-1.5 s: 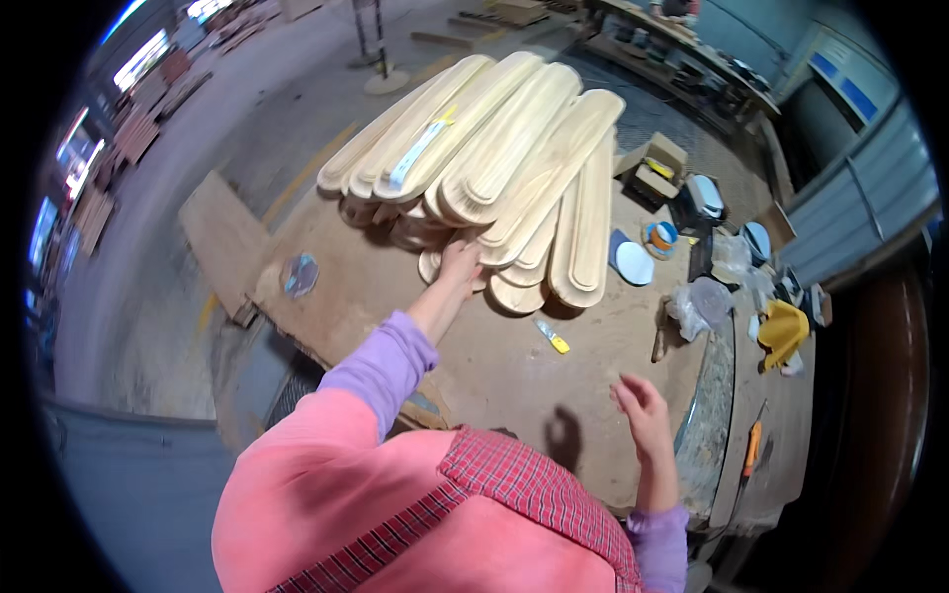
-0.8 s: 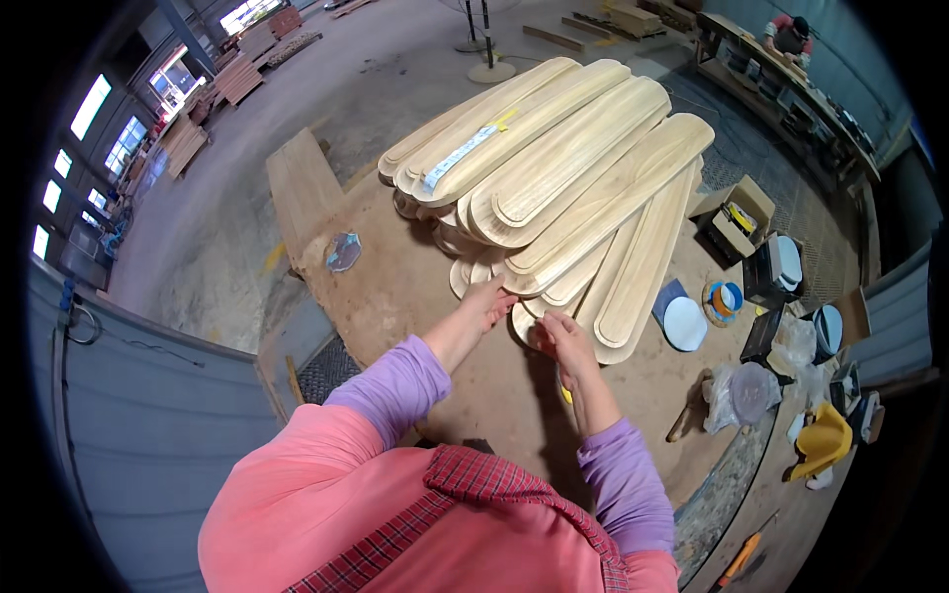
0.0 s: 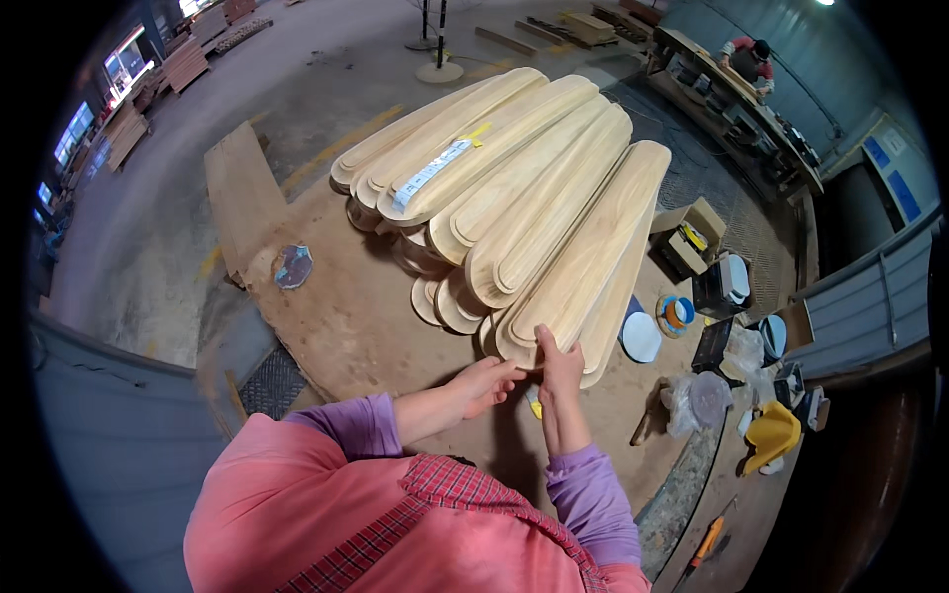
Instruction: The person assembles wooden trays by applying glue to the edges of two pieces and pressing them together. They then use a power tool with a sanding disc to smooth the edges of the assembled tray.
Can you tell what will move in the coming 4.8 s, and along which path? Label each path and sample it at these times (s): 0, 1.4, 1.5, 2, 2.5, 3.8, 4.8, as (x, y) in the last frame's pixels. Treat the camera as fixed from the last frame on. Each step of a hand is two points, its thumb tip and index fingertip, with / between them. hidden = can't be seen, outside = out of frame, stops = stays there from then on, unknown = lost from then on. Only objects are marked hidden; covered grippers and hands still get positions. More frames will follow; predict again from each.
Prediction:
long rounded wooden panel: (593, 255) (525, 473) (515, 479) (499, 487) (464, 477) stops
long rounded wooden panel with knot hole: (623, 292) (623, 292) (623, 292) (623, 292) (623, 292) (609, 288) (599, 363)
left hand: (514, 359)/(512, 367) (498, 460)/(511, 456) (485, 466)/(495, 458) (464, 474)/(472, 477) (443, 480)/(441, 482) (543, 391)/(537, 376) (534, 484)/(538, 466)
right hand: (542, 325)/(551, 325) (637, 571)/(621, 577) (648, 564)/(631, 570) (646, 530)/(631, 542) (664, 522)/(664, 525) (543, 422)/(543, 401) (582, 382)/(603, 374)

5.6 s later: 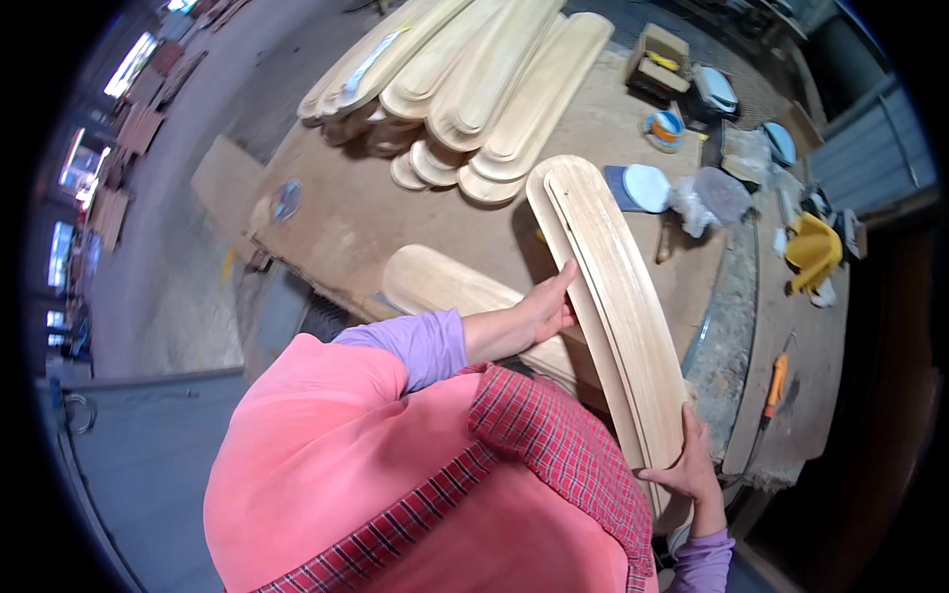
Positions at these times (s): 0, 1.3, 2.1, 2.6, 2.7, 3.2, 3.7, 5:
long rounded wooden panel with knot hole: (623, 319) (525, 307) (513, 298) (524, 299) (524, 299) (524, 299) (520, 305) (554, 289)
yellow-handled putty knife: (534, 234) (534, 234) (523, 230) (535, 246) (534, 246) (633, 243) (634, 260) (634, 260)
wooden-handled metal scraper: (664, 237) (664, 237) (664, 237) (664, 237) (664, 237) (664, 237) (668, 262) (462, 273)
left hand: (573, 259)/(589, 274) (460, 347)/(457, 333) (448, 302)/(448, 262) (445, 299)/(449, 270) (447, 298)/(449, 271) (428, 269)/(424, 251) (399, 244)/(394, 228) (420, 224)/(424, 225)
right hand: (642, 478)/(691, 405) (613, 375)/(620, 323) (547, 244)/(541, 224) (556, 260)/(544, 254) (554, 261)/(544, 253) (634, 256)/(643, 244) (670, 284)/(680, 261) (485, 296)/(471, 273)

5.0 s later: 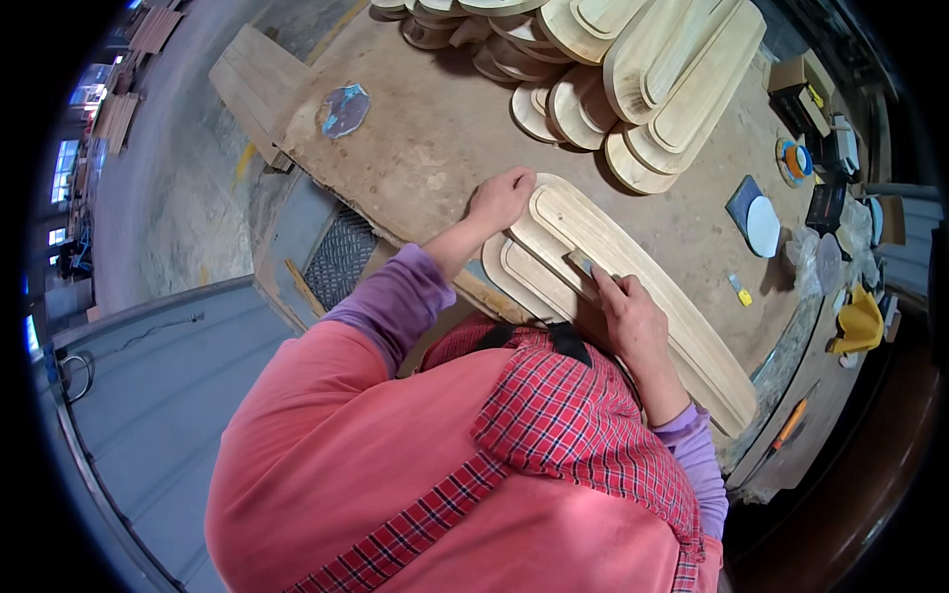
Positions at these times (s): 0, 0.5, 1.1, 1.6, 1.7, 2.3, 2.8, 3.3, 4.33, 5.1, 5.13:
long rounded wooden panel with knot hole: (641, 274) (638, 273) (632, 271) (616, 276) (614, 276) (618, 298) (637, 298) (644, 307) (688, 323) (622, 346) (620, 341)
wooden-handled metal scraper: (596, 273) (595, 275) (596, 270) (579, 231) (579, 234) (593, 231) (706, 423) (720, 451) (792, 415) (763, 367) (762, 360)
left hand: (529, 176)/(527, 175) (527, 177)/(526, 176) (528, 178)/(528, 178) (529, 182)/(527, 181) (530, 181)/(528, 181) (526, 186)/(524, 185) (524, 157)/(515, 140) (670, 390)/(723, 359) (707, 382)/(759, 376) (637, 479)/(664, 384) (629, 467)/(658, 377)
right hand: (608, 298)/(599, 268) (616, 298)/(607, 276) (617, 292)/(607, 274) (603, 252)/(580, 230) (606, 258)/(586, 237) (611, 253)/(600, 239) (694, 422)/(702, 411) (727, 442)/(726, 429) (782, 417)/(780, 402) (757, 383)/(732, 379) (756, 378)/(731, 374)

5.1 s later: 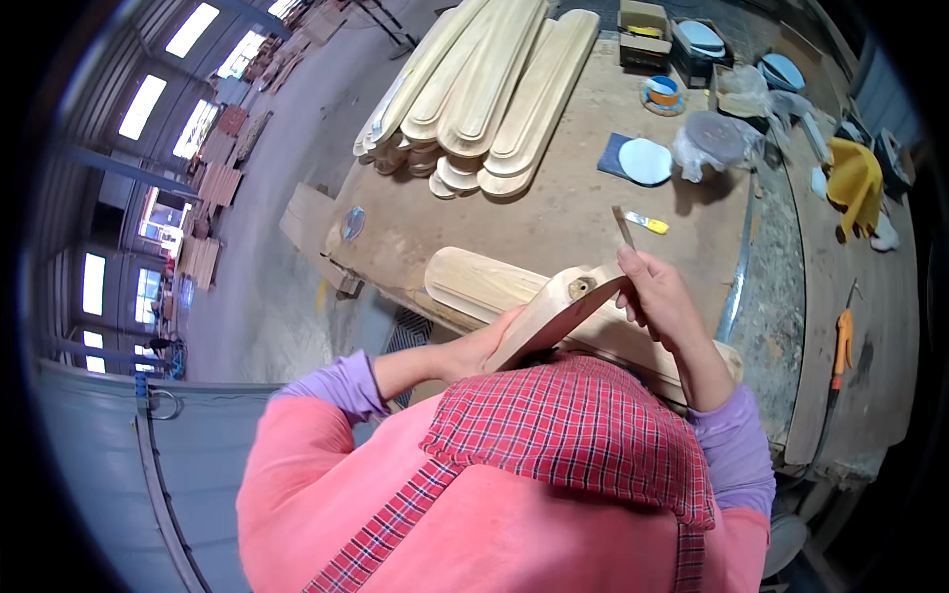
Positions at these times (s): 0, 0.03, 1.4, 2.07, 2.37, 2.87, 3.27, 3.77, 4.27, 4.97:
long rounded wooden panel with knot hole: (546, 314) (544, 312) (543, 299) (574, 277) (566, 284) (545, 300) (543, 297) (547, 294) (552, 291) (555, 288)
wooden-handled metal scraper: (627, 242) (623, 237) (675, 262) stops
small white glue bottle: (663, 87) (663, 87) (662, 99) (650, 128) (640, 150) (609, 214) (600, 229) (598, 228) (604, 218) (611, 222)
left hand: (520, 393)/(538, 305) (520, 389)/(535, 303) (537, 315)/(534, 287) (556, 324)/(550, 275) (554, 328)/(543, 281) (539, 329)/(529, 287) (535, 332)/(522, 287) unknown
right hand: (621, 257)/(608, 274) (618, 253)/(606, 271) (664, 95)/(667, 97) (695, 158)/(690, 144) (672, 212)/(667, 202) (631, 226)/(612, 196) (630, 233)/(593, 205) (632, 227)/(595, 207) (634, 217)/(604, 200) (641, 222)/(612, 204)

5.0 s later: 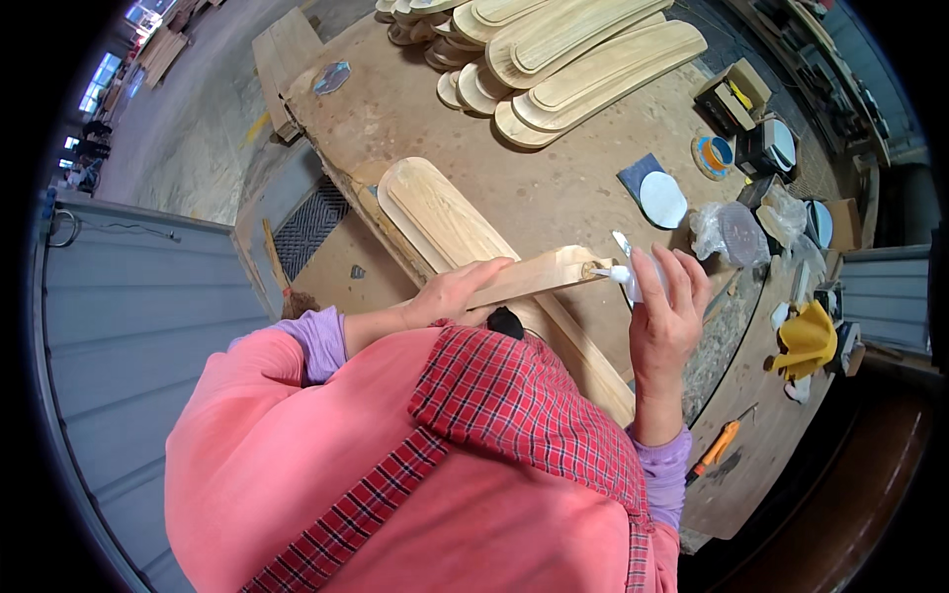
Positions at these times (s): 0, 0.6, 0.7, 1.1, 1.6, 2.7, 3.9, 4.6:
long rounded wooden panel with knot hole: (525, 277) (523, 277) (523, 278) (526, 278) (527, 278) (492, 268) (525, 287) (526, 290)
small white glue bottle: (636, 279) (636, 278) (637, 280) (646, 278) (650, 284) hidden hidden (690, 250)
left hand: (494, 306)/(511, 259) (492, 308)/(512, 257) (495, 308)/(512, 258) (499, 305)/(515, 259) (493, 309)/(513, 258) (471, 307)/(471, 258) (508, 318)/(508, 273) (506, 316)/(513, 278)
right hand: (652, 286)/(644, 258) (650, 288)/(644, 260) (651, 288)/(645, 260) (656, 290)/(650, 258) (656, 296)/(652, 264) (747, 271)/(749, 270) (768, 220)/(767, 223) (759, 218)/(758, 219)

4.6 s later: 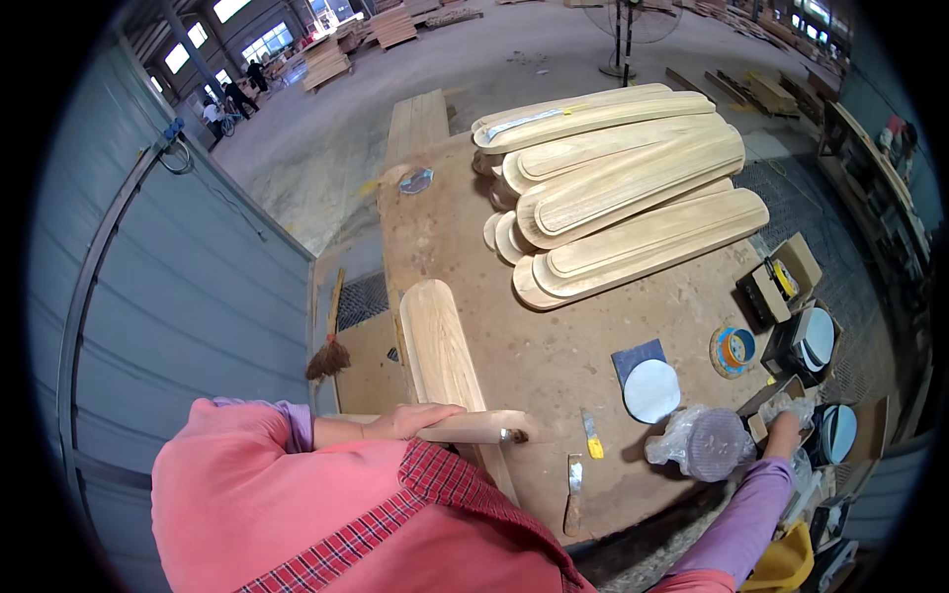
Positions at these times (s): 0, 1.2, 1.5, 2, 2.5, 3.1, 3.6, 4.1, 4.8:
long rounded wooden panel with knot hole: (467, 428) (483, 430) stops
left hand: (439, 441)/(460, 413) (447, 444)/(478, 408) stops
right hand: (778, 421)/(777, 422) (539, 457)/(534, 438) (539, 458)/(530, 438) (524, 460)/(536, 436) (477, 464)/(522, 431) (484, 464)/(529, 433) (491, 467)/(531, 436) (611, 472)/(653, 467) (655, 442)/(669, 445)

